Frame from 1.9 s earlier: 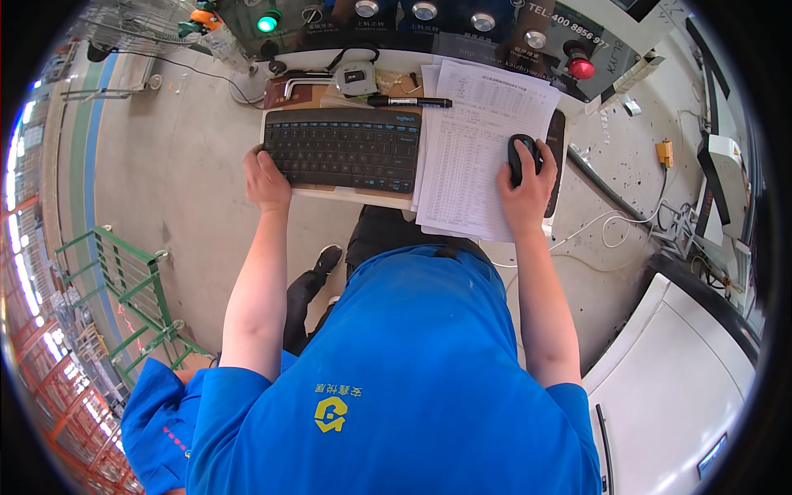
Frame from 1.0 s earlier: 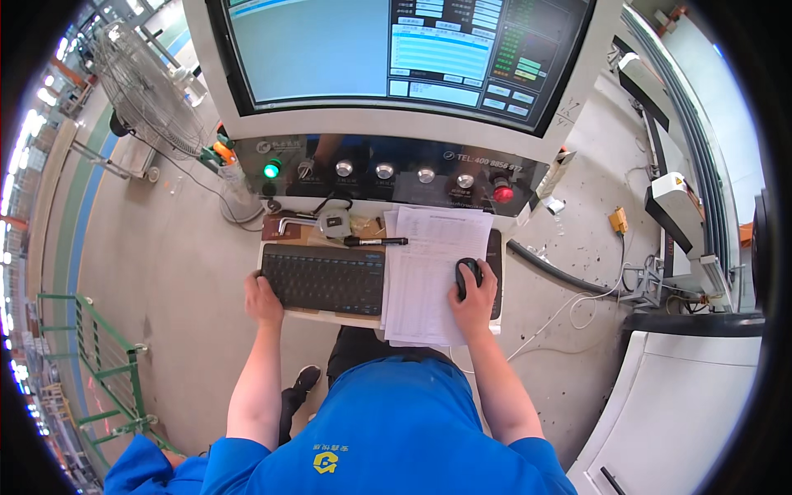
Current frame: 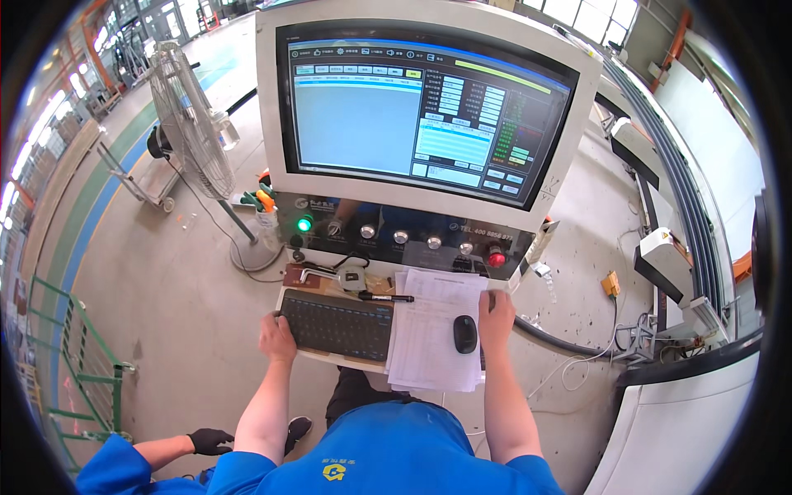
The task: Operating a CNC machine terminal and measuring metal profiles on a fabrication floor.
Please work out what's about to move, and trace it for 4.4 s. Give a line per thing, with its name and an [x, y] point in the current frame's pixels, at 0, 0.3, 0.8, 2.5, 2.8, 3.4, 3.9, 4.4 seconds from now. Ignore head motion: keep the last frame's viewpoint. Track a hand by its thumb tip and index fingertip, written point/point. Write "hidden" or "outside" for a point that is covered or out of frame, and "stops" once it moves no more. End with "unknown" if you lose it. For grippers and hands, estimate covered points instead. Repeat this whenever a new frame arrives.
right hand: [485, 295]/[489, 295] [487, 262]/[490, 265] [488, 256]/[502, 254] [505, 260]/[491, 259] [458, 336]/[472, 317] [453, 343]/[462, 328] stops

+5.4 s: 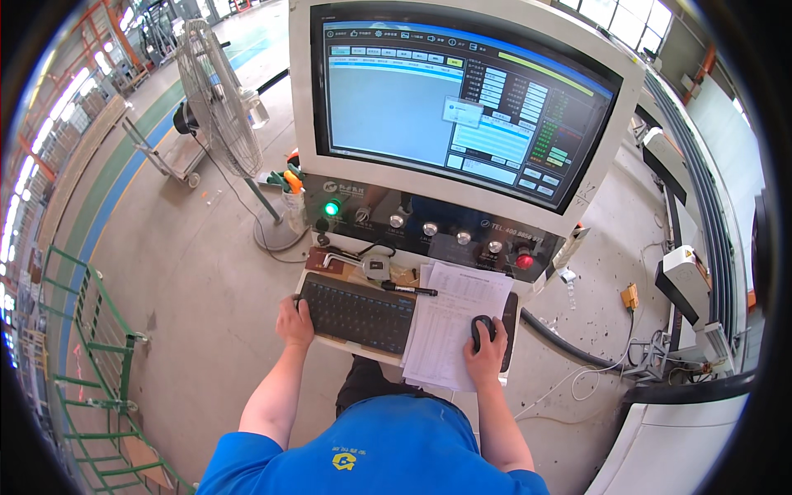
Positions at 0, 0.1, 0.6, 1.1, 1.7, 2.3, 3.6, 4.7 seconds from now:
black computer mouse: [483, 332] [483, 332] [483, 332] [483, 332] [484, 334] [481, 332] [481, 330] [507, 337]
left hand: [302, 300]/[296, 297] [301, 300]/[296, 297] [302, 301]/[296, 297] [301, 301]/[295, 297] [295, 300]/[293, 298] [297, 299]/[293, 297] [297, 299]/[293, 295] [566, 366]/[561, 353]

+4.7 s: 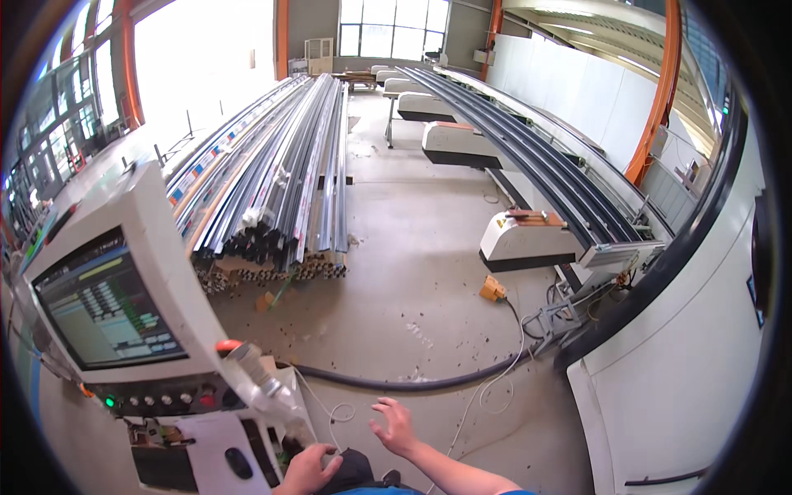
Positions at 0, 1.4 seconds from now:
left hand: [338, 462]/[330, 450] [348, 276]/[346, 288]
right hand: [367, 424]/[372, 407] [431, 165]/[432, 169]

